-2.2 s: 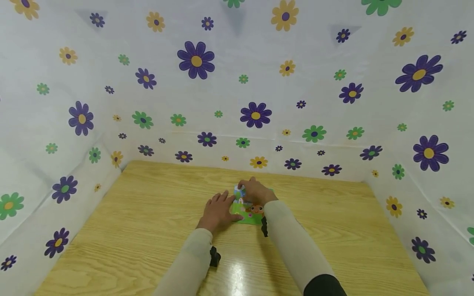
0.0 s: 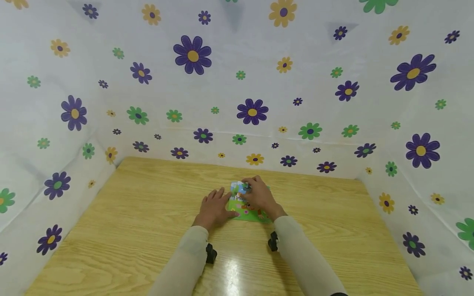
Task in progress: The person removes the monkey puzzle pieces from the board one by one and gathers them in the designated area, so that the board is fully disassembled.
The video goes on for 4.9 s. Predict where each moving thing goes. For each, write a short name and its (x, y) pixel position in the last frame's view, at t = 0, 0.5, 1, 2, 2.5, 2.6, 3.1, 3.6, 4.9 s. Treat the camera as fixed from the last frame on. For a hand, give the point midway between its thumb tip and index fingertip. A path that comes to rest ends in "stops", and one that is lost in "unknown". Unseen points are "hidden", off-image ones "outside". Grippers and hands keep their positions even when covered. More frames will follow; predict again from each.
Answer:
sky and tree corner puzzle piece: (238, 187) (242, 191) (244, 198) (240, 227) (238, 231) stops
right hand: (242, 187) (245, 191) (246, 197) (243, 224) (241, 230) (241, 228) (249, 204) (249, 200) (246, 190)

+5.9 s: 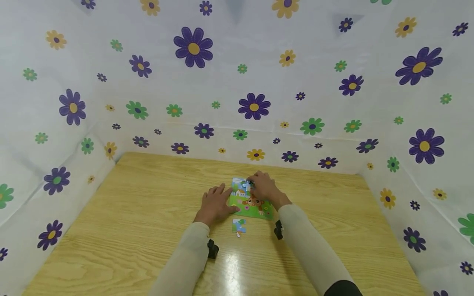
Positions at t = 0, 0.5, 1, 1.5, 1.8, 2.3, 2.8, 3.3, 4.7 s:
branch and monkey tail puzzle piece: (248, 184) (251, 184) (255, 182) (255, 186) (259, 190) (256, 203) (256, 215) (254, 224) (256, 226)
right hand: (249, 183) (252, 183) (253, 182) (256, 186) (259, 190) (260, 201) (260, 210) (258, 219) (262, 196)

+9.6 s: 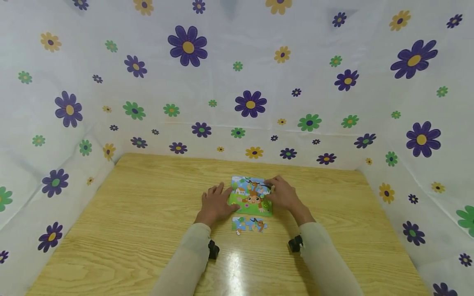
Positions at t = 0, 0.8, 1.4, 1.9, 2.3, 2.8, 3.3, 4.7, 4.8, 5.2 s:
branch and leaves corner puzzle piece: (264, 188) (271, 210) (274, 223) stops
right hand: (265, 188) (272, 208) (276, 220) (272, 218) (265, 201) (255, 197) (247, 194) (243, 190) (244, 189) (249, 187)

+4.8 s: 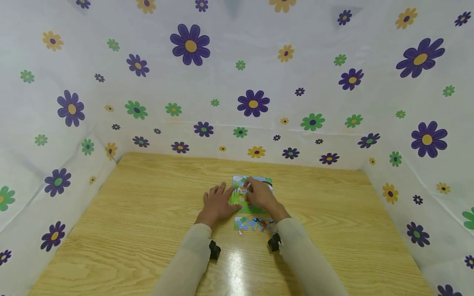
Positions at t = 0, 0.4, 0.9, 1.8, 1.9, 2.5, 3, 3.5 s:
house and grass puzzle piece: (241, 192) (244, 191) (251, 198) (252, 222) (250, 226) (244, 239) (240, 242) (241, 243)
right hand: (246, 189) (251, 187) (258, 194) (257, 218) (256, 221) (249, 231) (246, 234) (252, 219)

